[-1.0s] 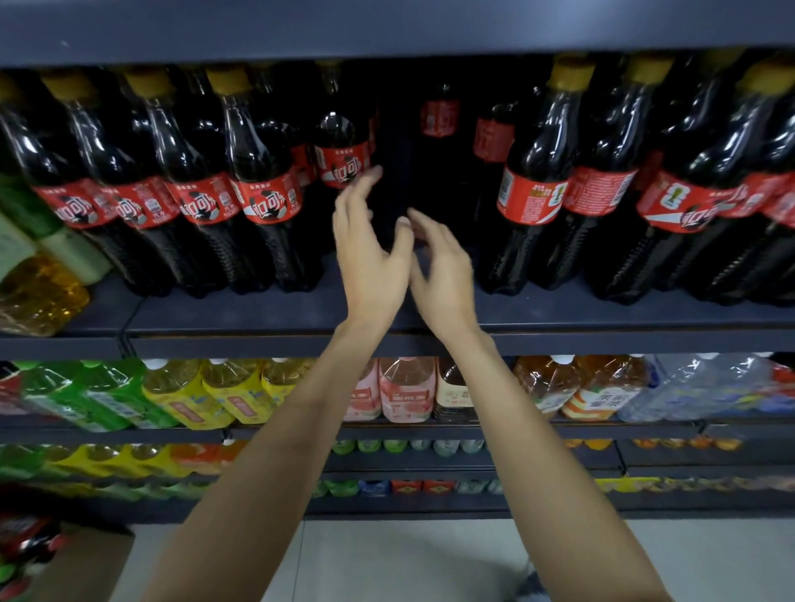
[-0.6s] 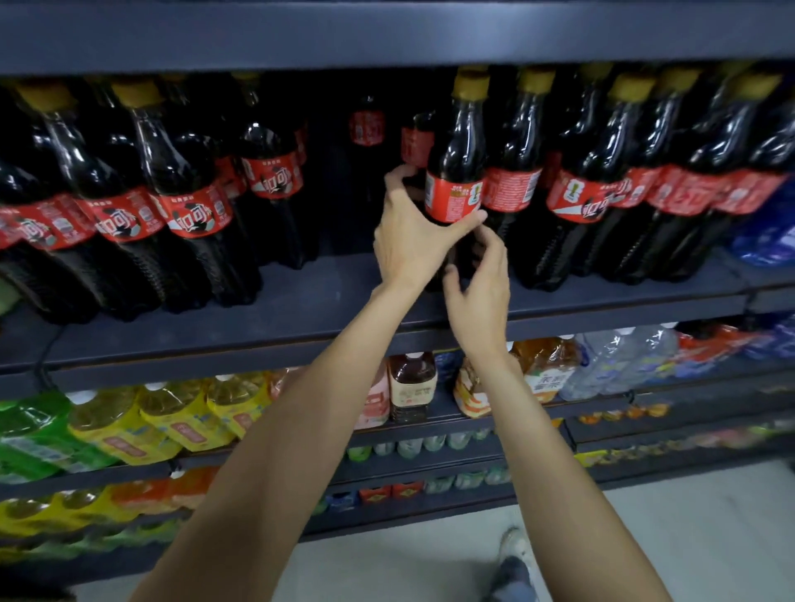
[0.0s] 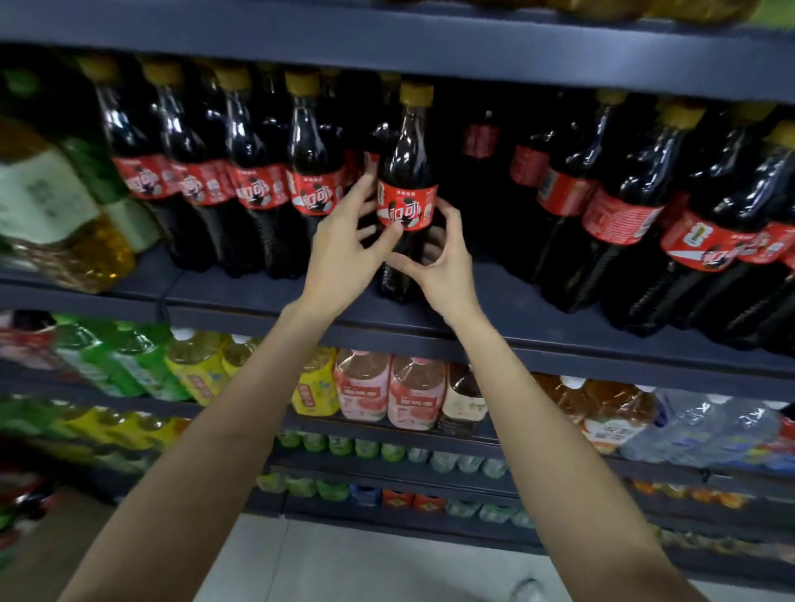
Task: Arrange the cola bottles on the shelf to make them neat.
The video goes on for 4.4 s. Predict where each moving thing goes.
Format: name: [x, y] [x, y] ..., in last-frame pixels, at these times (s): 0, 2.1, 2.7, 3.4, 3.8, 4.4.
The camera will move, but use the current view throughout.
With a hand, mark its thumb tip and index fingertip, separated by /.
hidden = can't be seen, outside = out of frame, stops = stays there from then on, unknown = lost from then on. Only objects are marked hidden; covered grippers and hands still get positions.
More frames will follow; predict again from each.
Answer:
cola bottle with yellow cap: [405, 205] [378, 196] stops
cola bottle with yellow cap: [481, 142] [454, 161] [450, 140] stops
cola bottle with yellow cap: [530, 165] [530, 165] [530, 165] [526, 172] [478, 189] [478, 184]
left hand: [396, 223]/[365, 168] [474, 177]/[429, 146] [462, 194]/[436, 160] [533, 200]/[502, 156] [470, 206]/[442, 161] [471, 212]/[448, 167]
right hand: [385, 257]/[422, 205] [448, 202]/[480, 168] unknown

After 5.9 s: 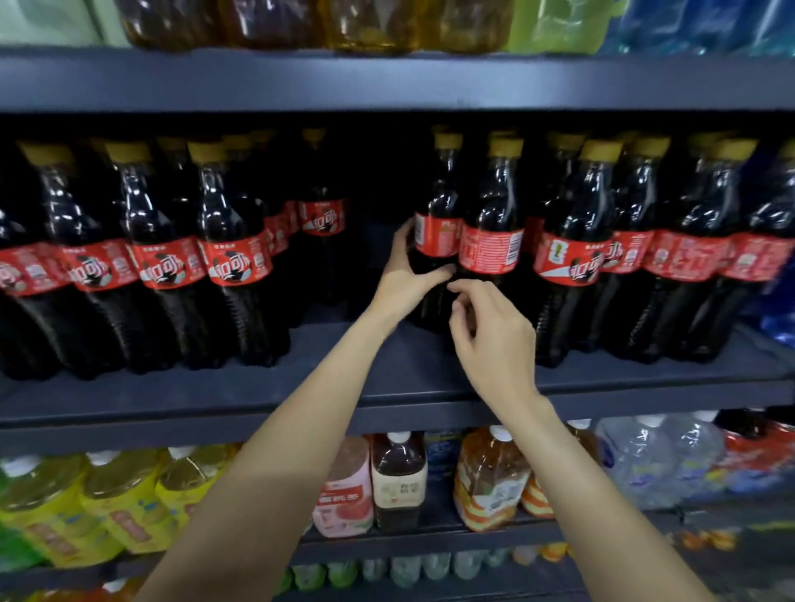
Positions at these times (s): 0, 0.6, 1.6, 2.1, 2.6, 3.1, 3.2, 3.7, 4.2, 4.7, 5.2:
cola bottle with yellow cap: [439, 235] [352, 257] [306, 234] [306, 234] [306, 234] hidden hidden hidden hidden hidden hidden
cola bottle with yellow cap: [491, 248] [491, 248] [491, 248] [475, 253] [325, 261] [307, 258] [299, 258] stops
cola bottle with yellow cap: hidden hidden hidden hidden [482, 228] [482, 228] [482, 228] [482, 228] [486, 227] [397, 235] [363, 209]
left hand: [456, 269]/[417, 219] [353, 274]/[336, 240] [356, 299]/[352, 271] [487, 309]/[448, 253] [355, 298]/[305, 247] [304, 285]/[274, 244] [297, 290]/[269, 249] [360, 283]/[355, 251] [506, 254]/[462, 218] [414, 255]/[375, 231] [324, 301]/[282, 240]
right hand: [459, 302]/[452, 285] [348, 322]/[377, 256] [414, 317]/[399, 289] [476, 327]/[508, 267] [325, 313]/[364, 247] [298, 333]/[343, 265] [287, 328]/[335, 265] [393, 307]/[407, 271] [471, 314]/[497, 268] [392, 290]/[423, 251] [364, 258]/[393, 218]

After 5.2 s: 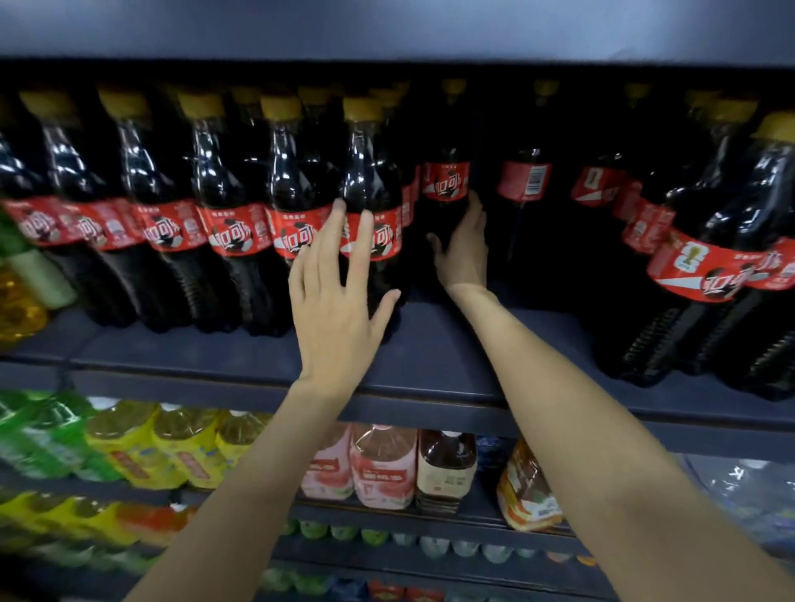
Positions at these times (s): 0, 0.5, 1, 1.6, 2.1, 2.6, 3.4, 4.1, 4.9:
cola bottle with yellow cap: [524, 180] [525, 181] [517, 196] [479, 213] [442, 194] [447, 188] [446, 188] [446, 188] hidden
cola bottle with yellow cap: [704, 267] [704, 267] [704, 267] [704, 267] [704, 267] [704, 267] [707, 269] [454, 211] [451, 204]
left hand: [391, 282]/[355, 213] [389, 278]/[358, 212] [392, 280]/[357, 213] [390, 286]/[361, 215] [381, 291]/[333, 222] [384, 289]/[340, 222] [677, 338]/[635, 267] [386, 272]/[330, 212] [659, 287]/[614, 236]
right hand: [434, 234]/[471, 190] [488, 229]/[511, 202] [480, 244]/[538, 219] [452, 276]/[496, 229] [420, 254]/[466, 220] [418, 251]/[476, 210] [647, 321]/[725, 283] [425, 249]/[475, 213] [646, 329]/[658, 296]

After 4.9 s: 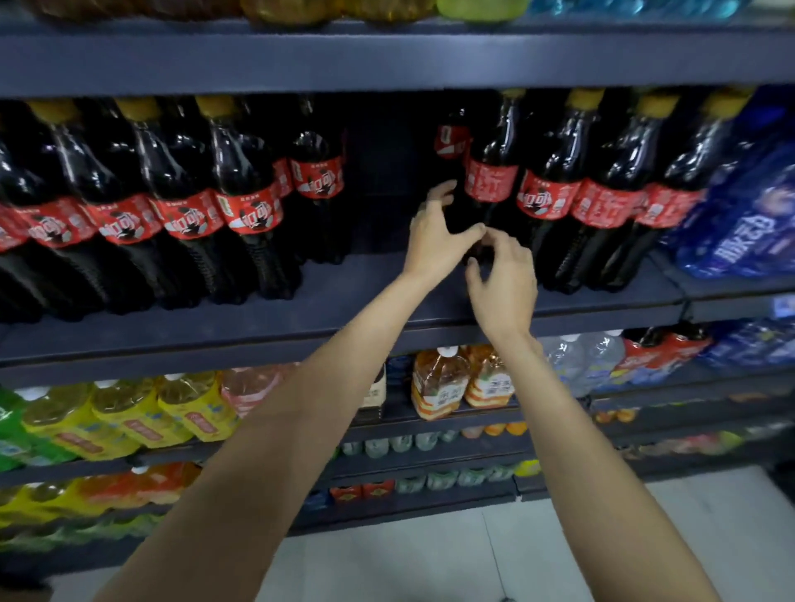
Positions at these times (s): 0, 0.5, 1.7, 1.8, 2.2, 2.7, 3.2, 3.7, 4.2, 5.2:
cola bottle with yellow cap: [491, 180] [472, 190] [322, 207] [316, 208] [313, 207] stops
cola bottle with yellow cap: [548, 195] [548, 195] [548, 195] [548, 195] [548, 195] [548, 195] [548, 195] [475, 202] [376, 158] [376, 142]
left hand: [482, 226]/[453, 188] [475, 221]/[449, 175] [326, 211]/[276, 158] [313, 215]/[282, 160] [297, 223]/[269, 174] [299, 223]/[281, 173] [536, 233]/[500, 188] [500, 218]/[442, 192] [332, 249]/[267, 206] [400, 235]/[385, 203]
right hand: [477, 258]/[484, 232] [511, 248]/[554, 230] [311, 247]/[355, 204] [304, 255]/[345, 205] [304, 262]/[343, 224] [306, 265]/[340, 220] [537, 261]/[560, 227] [460, 264]/[490, 209] [370, 214]/[401, 156] [414, 202]/[413, 168]

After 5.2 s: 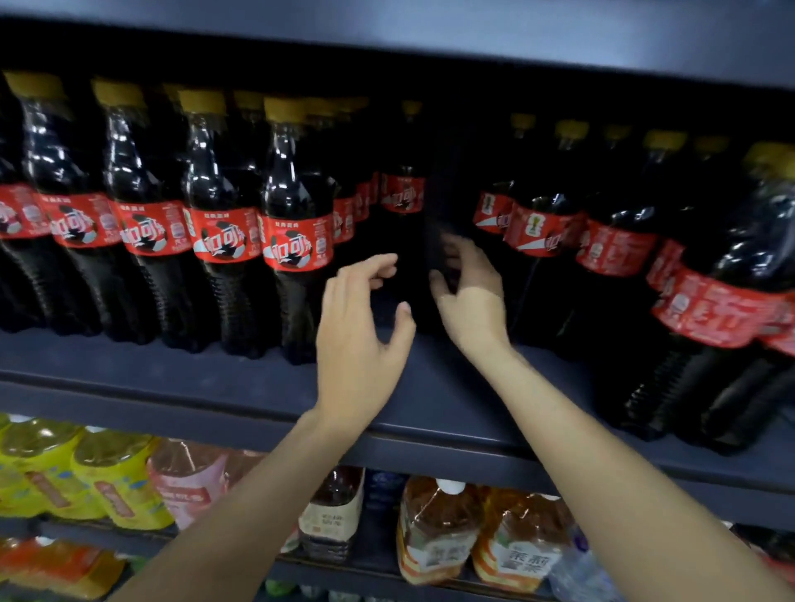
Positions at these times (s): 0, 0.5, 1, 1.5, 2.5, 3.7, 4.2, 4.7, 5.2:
cola bottle with yellow cap: [542, 231] [540, 229] [435, 231] [396, 205] [394, 207] hidden hidden hidden hidden
cola bottle with yellow cap: [494, 212] [494, 212] [494, 212] [494, 212] [468, 225] [379, 220] [379, 220] [379, 220] hidden
cola bottle with yellow cap: [715, 307] [715, 307] [715, 307] [715, 307] [715, 307] [715, 307] [626, 300] [432, 275] [394, 256]
left hand: [403, 301]/[389, 255] [545, 273]/[503, 234] [435, 275]/[397, 209] [403, 241]/[370, 218] [449, 248]/[426, 213] [703, 366]/[641, 286] [689, 351]/[591, 275] [473, 290]/[417, 233] [395, 274]/[352, 199]
right hand: [438, 271]/[444, 233] [530, 324]/[560, 265] [421, 284]/[459, 221] [398, 252]/[423, 202] [430, 270]/[492, 225] [728, 422]/[730, 378] [614, 417]/[628, 311] [393, 336]/[482, 245] [369, 319]/[436, 249]

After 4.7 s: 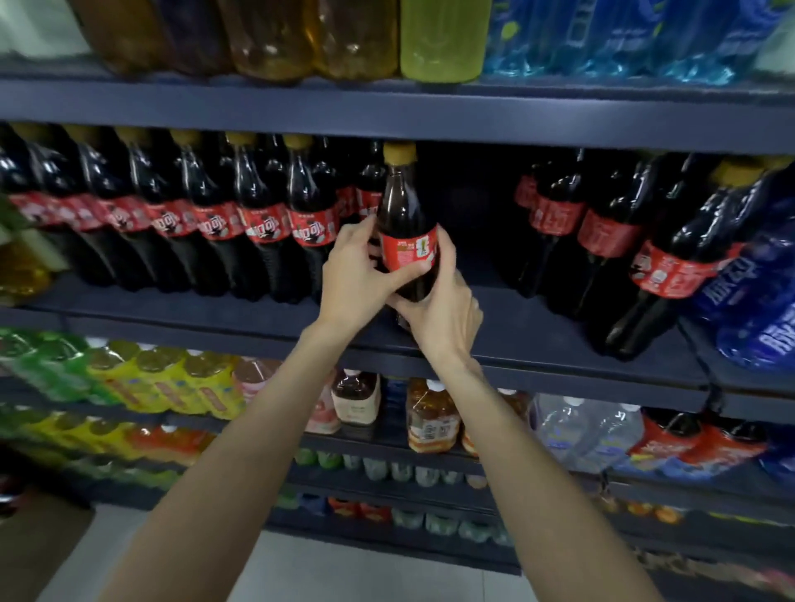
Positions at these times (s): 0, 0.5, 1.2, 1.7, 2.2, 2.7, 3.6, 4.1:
cola bottle with yellow cap: [407, 248] [385, 233] [368, 229] stops
cola bottle with yellow cap: [555, 213] [555, 213] [555, 213] [555, 214] [479, 241] [466, 238] [437, 168] [441, 175]
left hand: [432, 260]/[398, 218] [385, 247]/[353, 195] [425, 263]/[425, 250] [567, 243]/[528, 210] [469, 258]/[462, 229] [471, 254]/[439, 204] [386, 258]/[352, 203] [496, 235]/[474, 207]
right hand: [386, 289]/[444, 223] [373, 276]/[417, 223] [443, 292]/[445, 271] [606, 313]/[598, 297] [473, 295]/[506, 234] [438, 292]/[473, 249] [422, 205]/[456, 184] [512, 254]/[527, 224]

